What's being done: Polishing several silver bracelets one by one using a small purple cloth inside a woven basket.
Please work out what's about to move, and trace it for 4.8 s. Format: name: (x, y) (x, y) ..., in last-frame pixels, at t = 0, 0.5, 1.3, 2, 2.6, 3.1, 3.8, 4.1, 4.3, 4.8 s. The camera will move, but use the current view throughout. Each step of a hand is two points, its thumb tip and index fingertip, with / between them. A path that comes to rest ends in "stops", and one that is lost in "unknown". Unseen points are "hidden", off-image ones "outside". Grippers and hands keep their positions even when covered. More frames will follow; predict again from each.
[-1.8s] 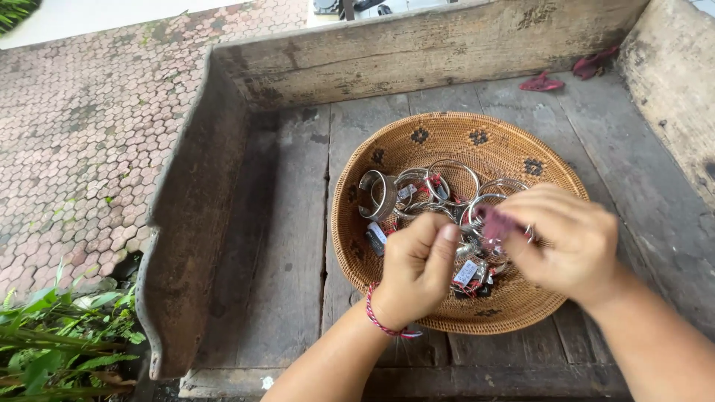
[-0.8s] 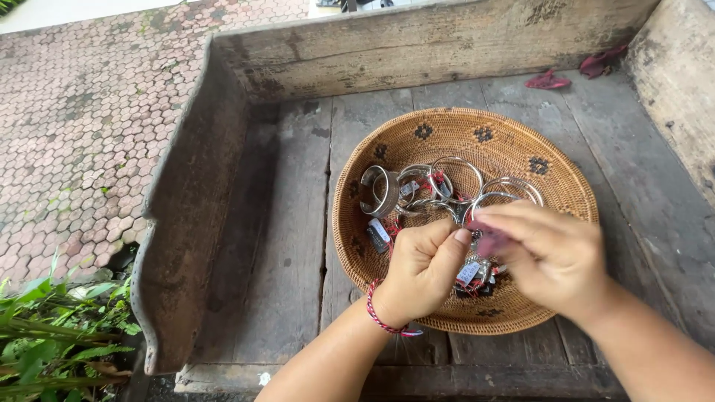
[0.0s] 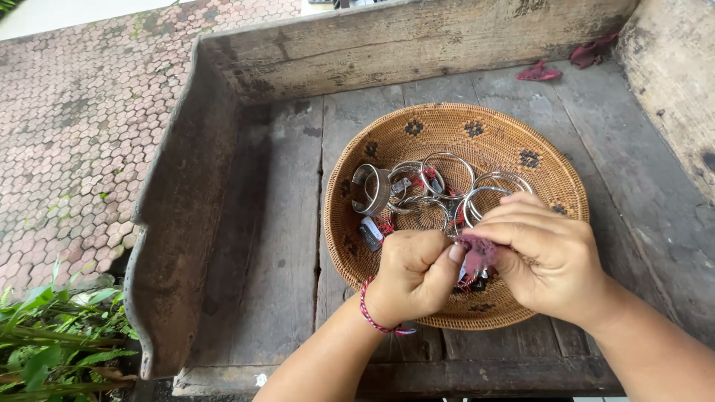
small purple polishing cloth: (478, 254) (483, 258) (484, 233) (478, 233) (476, 231) (471, 231) (476, 230) (505, 212) (485, 232) (546, 182)
braided silver bracelet: (468, 255) (464, 247) (465, 202) (453, 200) (447, 196) (438, 193) (444, 198) (466, 212) (470, 214) (481, 228)
left hand: (459, 248)/(430, 273) (464, 259)/(437, 275) (468, 250)/(462, 260) (467, 255)/(462, 256) (466, 249)/(463, 258) (458, 244)/(460, 243) (467, 240)/(465, 241) (473, 245)/(466, 257) (477, 248)/(460, 269) (464, 243)/(468, 261)
right hand: (482, 252)/(466, 235) (487, 261)/(466, 246) (495, 231)/(478, 213) (484, 231)/(477, 222) (485, 234)/(477, 217) (482, 232)/(472, 213) (483, 230)/(473, 214) (513, 206)/(503, 194) (490, 231)/(481, 216) (554, 182)/(538, 174)

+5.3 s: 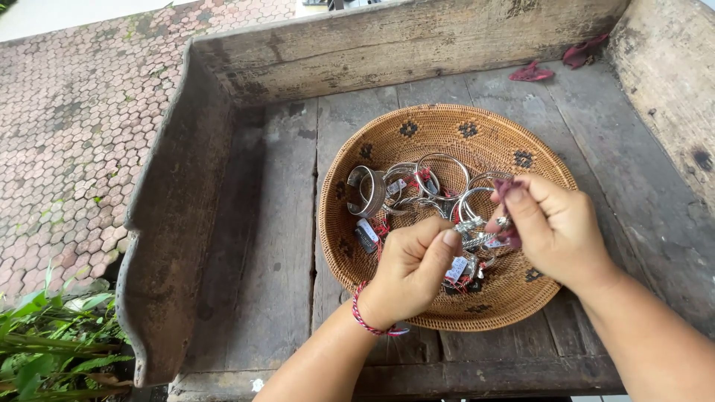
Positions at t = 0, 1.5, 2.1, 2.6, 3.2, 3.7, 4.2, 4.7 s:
small purple polishing cloth: (507, 201) (504, 199) (493, 202) (483, 211) (488, 226) (508, 217) (499, 193) (479, 220)
braided silver bracelet: (477, 229) (482, 233) (478, 234) (473, 242) (465, 244) (478, 240) (486, 240) (478, 248)
left hand: (452, 234)/(457, 258) (468, 250)/(481, 263) (472, 257)/(471, 266) (456, 250)/(454, 275) (444, 235)/(450, 265) (461, 235)/(470, 249) (469, 244)/(457, 261) (474, 253)/(461, 259)
right hand: (508, 190)/(495, 205) (509, 198)/(490, 188) (495, 204)/(481, 199) (494, 214)/(471, 217) (497, 234)/(471, 218) (519, 214)/(489, 200) (507, 189)/(488, 193) (484, 221)/(478, 222)

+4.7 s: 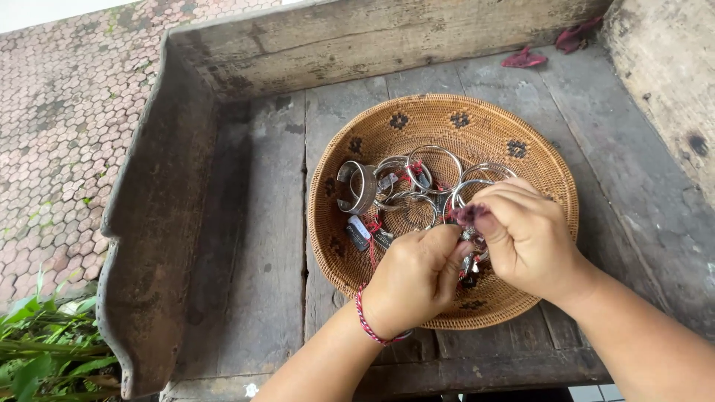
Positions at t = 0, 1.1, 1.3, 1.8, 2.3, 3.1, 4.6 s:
small purple polishing cloth: (471, 214) (479, 190) (478, 216) (516, 177) (494, 185) (476, 231) (499, 208)
braided silver bracelet: (470, 243) (466, 227) (459, 237) (470, 233) (473, 238) (471, 249) (463, 227)
left hand: (467, 249)/(453, 255) (445, 234)/(440, 252) (444, 230)/(445, 250) (454, 236)/(436, 262) (459, 245)/(456, 255) (473, 255)/(463, 266) (458, 249)/(461, 238)
right hand: (476, 216)/(471, 216) (486, 196)/(477, 187) (482, 224)/(465, 194) (529, 173)/(497, 166) (499, 187)/(482, 182) (478, 224)/(463, 218) (511, 211)/(485, 187)

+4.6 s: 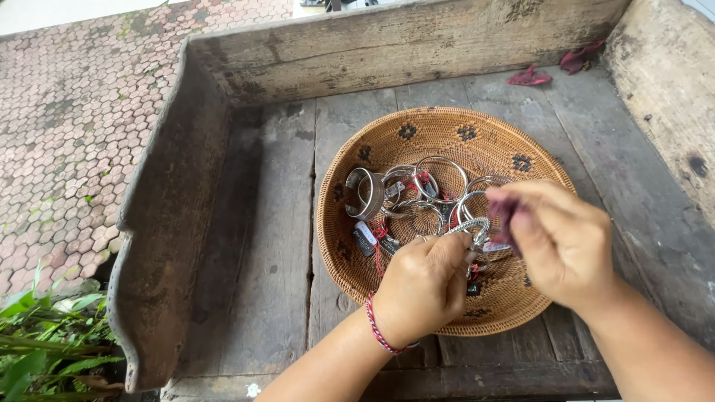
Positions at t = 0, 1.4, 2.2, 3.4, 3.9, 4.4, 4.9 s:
small purple polishing cloth: (505, 217) (469, 224) (492, 228) (471, 235) (471, 242) (497, 213) (466, 221)
braided silver bracelet: (469, 234) (469, 251) (466, 241) (457, 202) (468, 216) (474, 238) (471, 249)
left hand: (464, 256)/(467, 245) (466, 245)/(454, 268) (451, 231)/(455, 246) (463, 248)/(473, 241) (464, 254)/(472, 260) (464, 243)/(463, 267) (454, 234)/(466, 265)
right hand: (517, 220)/(492, 196) (476, 228)/(466, 212) (495, 219)/(475, 211) (483, 228)/(468, 214) (488, 247)/(465, 218) (504, 202)/(497, 190) (476, 223)/(473, 221)

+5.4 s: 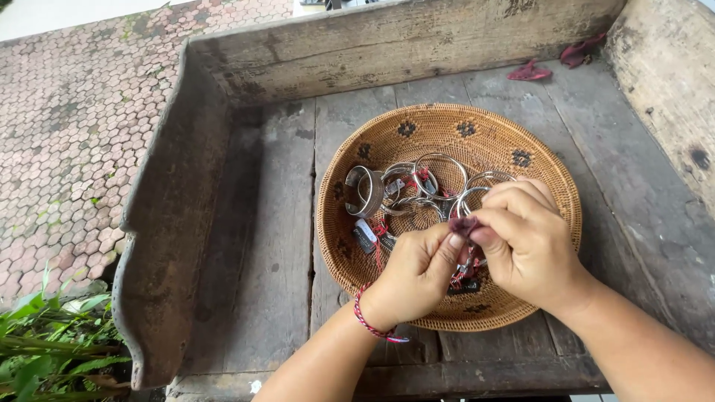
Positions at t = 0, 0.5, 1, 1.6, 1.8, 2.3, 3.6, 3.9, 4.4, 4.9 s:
small purple polishing cloth: (464, 227) (462, 232) (481, 213) (520, 210) (469, 238) (479, 233) (461, 237) (475, 207) (476, 226) (516, 210)
braided silver bracelet: (468, 251) (463, 255) (449, 242) (473, 238) (467, 255) (469, 253) (466, 257) (475, 248) (452, 244) (471, 233)
left hand: (463, 238)/(461, 264) (456, 235)/(456, 262) (424, 222)/(414, 256) (467, 245)/(470, 238) (463, 249)/(464, 246) (467, 245)/(474, 237) (452, 250)/(451, 256) (466, 250)/(472, 237) (447, 222)/(447, 233) (467, 244)/(463, 261)
right hand: (476, 234)/(472, 221) (467, 234)/(464, 219) (489, 217)/(473, 192) (525, 214)/(516, 181) (476, 242)/(469, 222) (483, 235)/(476, 214) (467, 236)/(461, 221) (485, 211)/(495, 235) (482, 235)/(468, 221) (533, 209)/(506, 198)

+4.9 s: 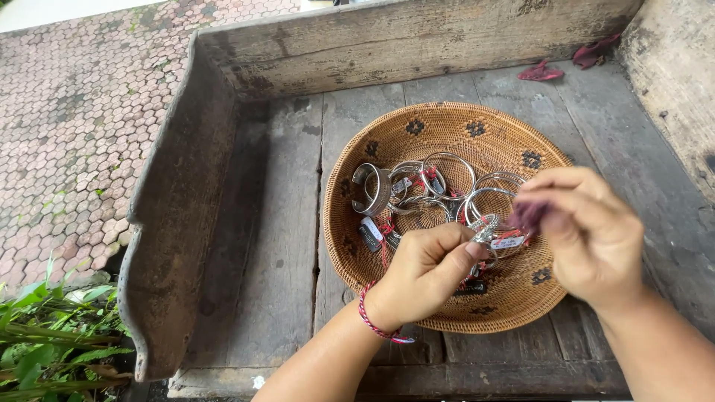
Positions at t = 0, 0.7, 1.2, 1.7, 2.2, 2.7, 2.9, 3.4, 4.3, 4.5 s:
small purple polishing cloth: (530, 214) (465, 237) (466, 245) (473, 240) (472, 243) (469, 243) (485, 216) (472, 235) (487, 238) (485, 243)
braided silver bracelet: (483, 237) (476, 261) (474, 266) (474, 265) (473, 262) (472, 264) (476, 252) (477, 263) (478, 255) (486, 261)
left hand: (478, 247)/(473, 265) (463, 253)/(447, 271) (467, 246)/(447, 275) (465, 246)/(444, 274) (461, 248)/(438, 274) (465, 242)/(440, 273) (462, 252)/(439, 276) (465, 251)/(442, 279) (455, 255)/(474, 271) (479, 252)/(484, 271)
right hand: (548, 215)/(519, 202) (480, 241)/(466, 219) (479, 248)/(470, 228) (479, 243)/(471, 225) (479, 247)/(468, 227) (478, 245)/(467, 226) (498, 218)/(502, 235) (483, 243)/(478, 237) (498, 245)/(485, 234) (495, 238)/(485, 236)

